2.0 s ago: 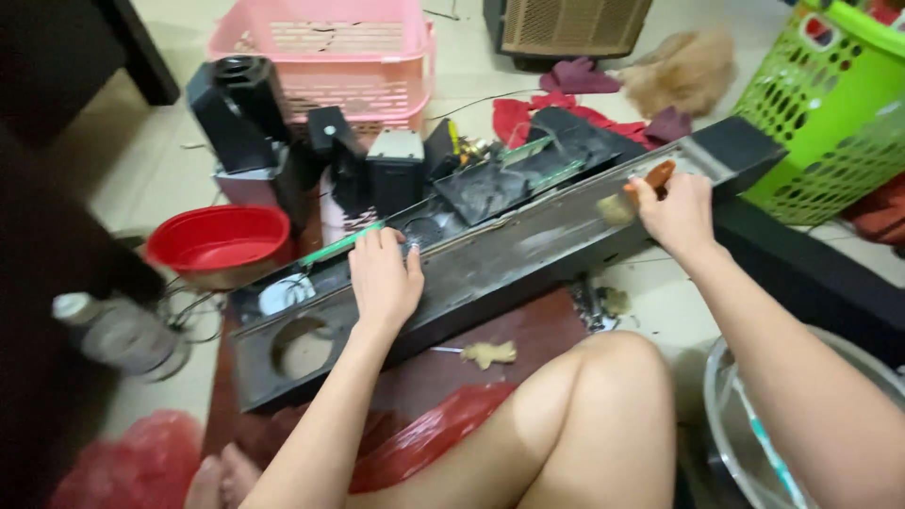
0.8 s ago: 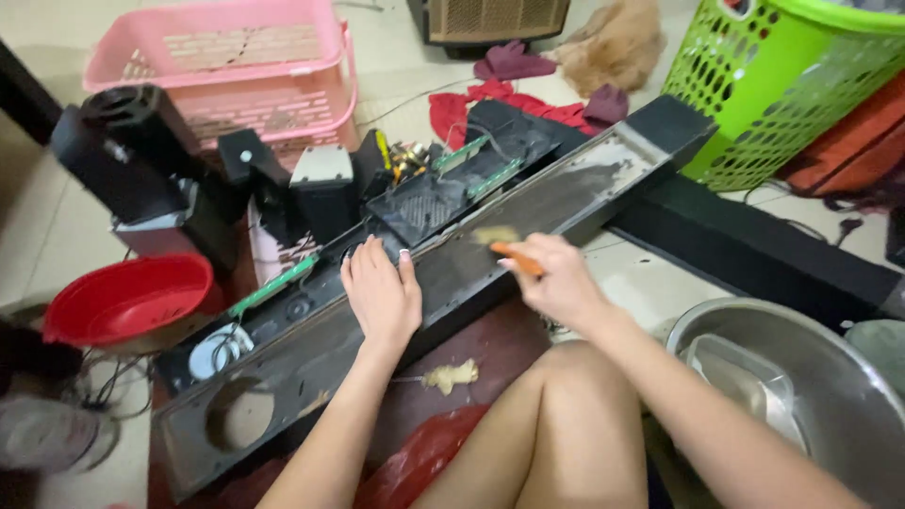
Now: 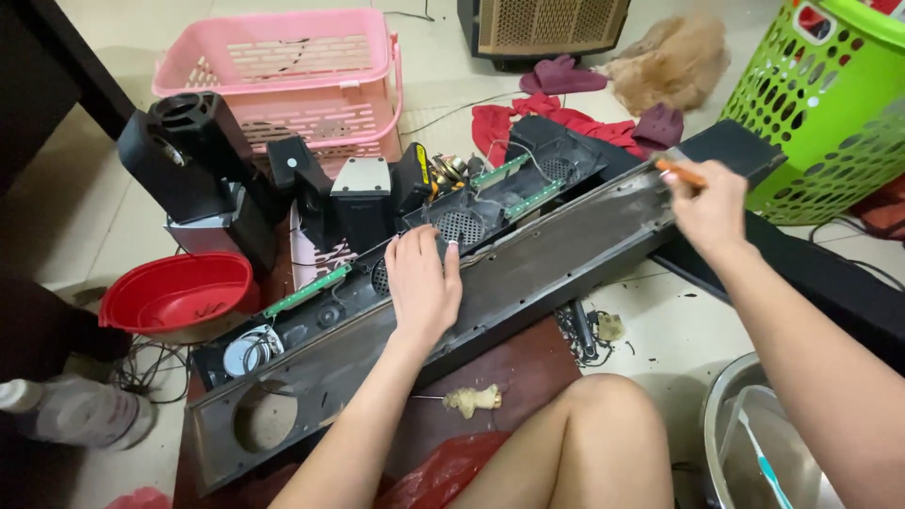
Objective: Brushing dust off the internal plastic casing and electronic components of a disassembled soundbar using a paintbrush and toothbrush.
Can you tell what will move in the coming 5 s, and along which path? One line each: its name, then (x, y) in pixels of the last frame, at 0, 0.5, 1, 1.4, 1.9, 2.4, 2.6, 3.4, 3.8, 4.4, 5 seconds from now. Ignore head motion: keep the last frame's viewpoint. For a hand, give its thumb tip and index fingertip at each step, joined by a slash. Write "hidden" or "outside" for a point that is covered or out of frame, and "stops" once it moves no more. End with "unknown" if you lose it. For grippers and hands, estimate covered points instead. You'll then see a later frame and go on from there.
orange-handled paintbrush: (676, 173) (661, 192) (401, 327) (151, 453) (296, 368) (661, 210) (667, 204) (725, 192) (444, 279) (174, 425) (156, 444)
left hand: (452, 250)/(438, 233) (424, 257)/(412, 251) (279, 289)/(278, 293) (75, 374)/(76, 381) (209, 338)/(203, 339) (381, 292)/(374, 311) (352, 294)/(342, 317) (347, 272)/(353, 297) (256, 293)/(270, 312) (58, 381)/(98, 396) (136, 423)/(119, 408)
right hand: (675, 180)/(672, 164) (659, 201)/(653, 186) (392, 341)/(396, 333) (135, 476)/(155, 484) (284, 378)/(290, 370) (660, 220)/(657, 204) (663, 209)/(671, 207) (714, 185)/(737, 197) (428, 287)/(449, 289) (149, 419)/(183, 433) (126, 461)/(165, 464)

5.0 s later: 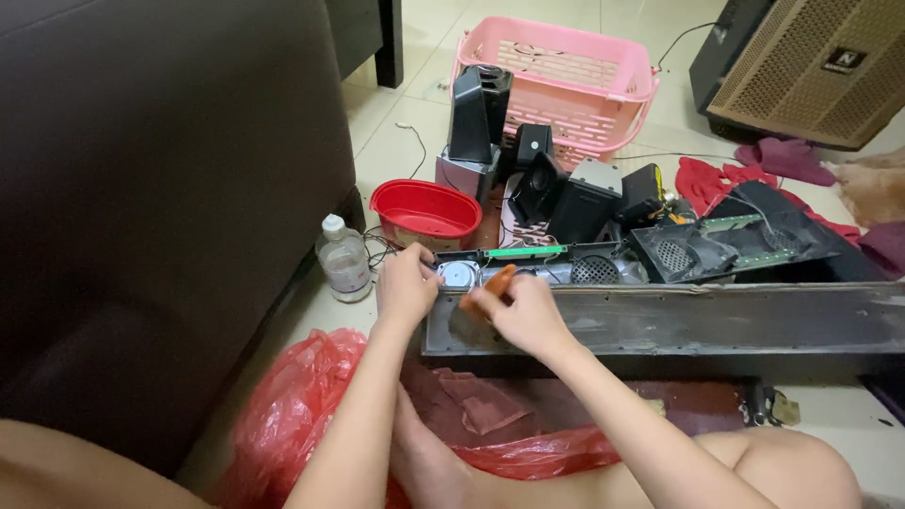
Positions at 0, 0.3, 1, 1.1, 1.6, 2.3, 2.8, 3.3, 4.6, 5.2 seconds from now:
orange-handled paintbrush: (489, 293) (507, 284) (644, 292) (712, 293) outside outside outside (903, 299) (689, 349) (515, 301)
left hand: (438, 281)/(431, 266) (433, 274)/(424, 275) (508, 259)/(498, 246) (547, 254)/(539, 241) (814, 329)/(795, 276) (836, 378)/(797, 268) (828, 374)/(788, 266) (812, 370)/(779, 274) (640, 277)/(639, 254) (421, 253)/(420, 248)
right hand: (473, 294)/(484, 310) (502, 273)/(508, 290) (648, 289)/(653, 291) (725, 288)/(730, 294) outside outside outside (901, 308)/outside (673, 353)/(677, 342) (513, 294)/(516, 307)

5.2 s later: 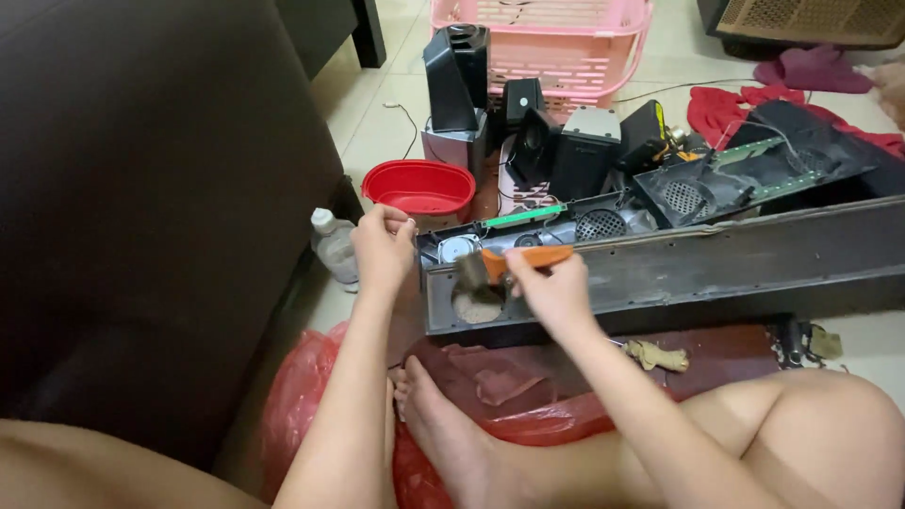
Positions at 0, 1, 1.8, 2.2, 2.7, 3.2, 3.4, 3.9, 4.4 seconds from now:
orange-handled paintbrush: (509, 263) (557, 260) (479, 263) (486, 268) (476, 269) (492, 268) (487, 273) (599, 260) (721, 282)
left hand: (408, 226)/(405, 221) (417, 240)/(415, 259) (421, 289)/(425, 321) (400, 289)/(417, 318) (395, 290)/(410, 318) (401, 293)/(410, 314) (417, 292)/(422, 315) (548, 250)/(577, 268) (729, 260)/(741, 303)
right hand: (506, 255)/(511, 268) (574, 240)/(578, 248) (477, 243)/(482, 261) (482, 243)/(494, 253) (467, 257)/(474, 271) (499, 246)/(502, 261) (478, 265)/(486, 277) (587, 262)/(595, 251) outside

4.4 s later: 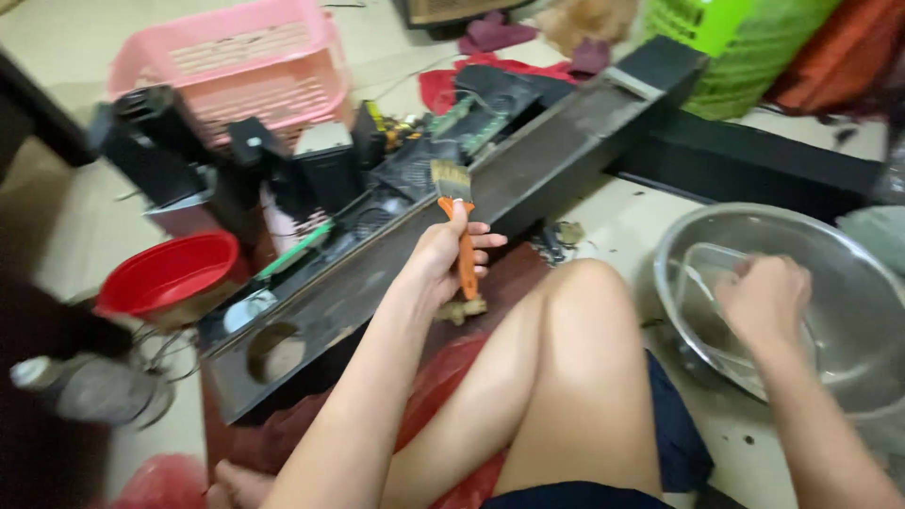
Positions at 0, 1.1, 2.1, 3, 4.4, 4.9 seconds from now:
orange-handled paintbrush: (458, 221) (511, 191) (436, 167) (427, 170) (464, 146) (469, 153)
white and teal toothbrush: (724, 283) (820, 333) (602, 124) (606, 110) (778, 303) (793, 292)
left hand: (454, 201)/(480, 230) (510, 176)/(531, 207) (436, 182)/(443, 198) (427, 186)/(434, 202) (460, 168)/(468, 184) (465, 177)/(472, 193)
right hand: (729, 281)/(740, 276) (825, 365)/(828, 356) (638, 146)/(631, 138) (632, 130)/(633, 132) (786, 324)/(785, 323) (815, 334)/(819, 319)

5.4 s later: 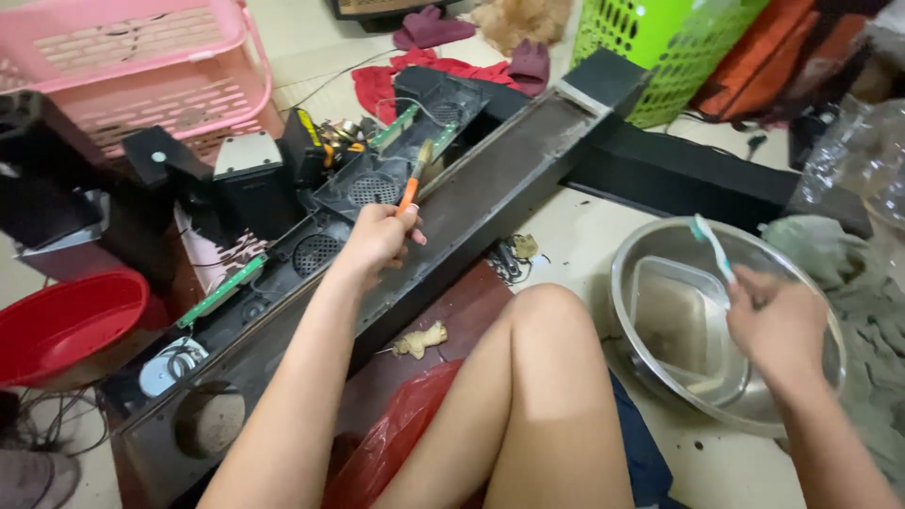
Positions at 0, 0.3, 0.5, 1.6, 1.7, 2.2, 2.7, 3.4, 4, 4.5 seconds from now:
orange-handled paintbrush: (413, 184) (407, 194) (394, 197) (366, 184) (367, 185) (366, 183) (354, 184) (332, 193) (324, 189) (307, 194)
white and teal toothbrush: (717, 254) (554, 169) (560, 161) (589, 120) (566, 134) (575, 118) (583, 104) (503, 134) (500, 158) (538, 132)
left hand: (410, 212)/(418, 226) (410, 217)/(415, 234) (396, 222)/(400, 236) (364, 209)/(374, 230) (364, 209)/(376, 228) (365, 205)/(376, 225) (353, 210)/(366, 223) (335, 220)/(345, 232) (325, 217)/(339, 227) (310, 223)/(326, 232)
right hand: (741, 297)/(739, 277) (583, 186)/(578, 179) (590, 142)/(595, 143) (599, 160)/(603, 156) (583, 167)/(580, 162) (558, 132)/(562, 126) (544, 118)/(549, 119) (510, 164)/(519, 165) (533, 187)/(530, 179) (561, 154)/(570, 162)

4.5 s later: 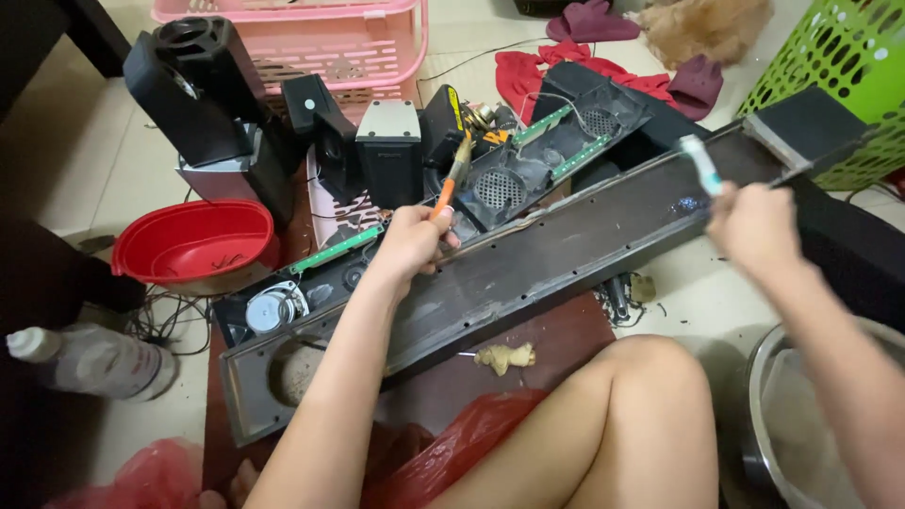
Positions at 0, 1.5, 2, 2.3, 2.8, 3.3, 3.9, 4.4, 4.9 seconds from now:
orange-handled paintbrush: (450, 182) (151, 311) (75, 352) (76, 357) (66, 368) (105, 362) (152, 345) (290, 283) (406, 228)
white and teal toothbrush: (706, 171) (425, 306) (298, 363) (268, 380) (230, 498) (308, 454) (334, 474) (612, 332) (750, 235)
left hand: (444, 213)/(455, 225) (159, 333)/(193, 338) (94, 372)/(131, 374) (95, 380)/(127, 380) (87, 390)/(118, 391) (117, 383)/(152, 386) (163, 371)/(191, 377) (293, 311)/(312, 324) (399, 259)/(411, 267)
right hand: (729, 203)/(734, 214) (457, 361)/(460, 326) (336, 407)/(340, 378) (318, 424)/(310, 387) outside/(279, 495) (378, 485)/(351, 461) outside/(373, 478) (658, 400)/(643, 354) (783, 267)/(794, 302)

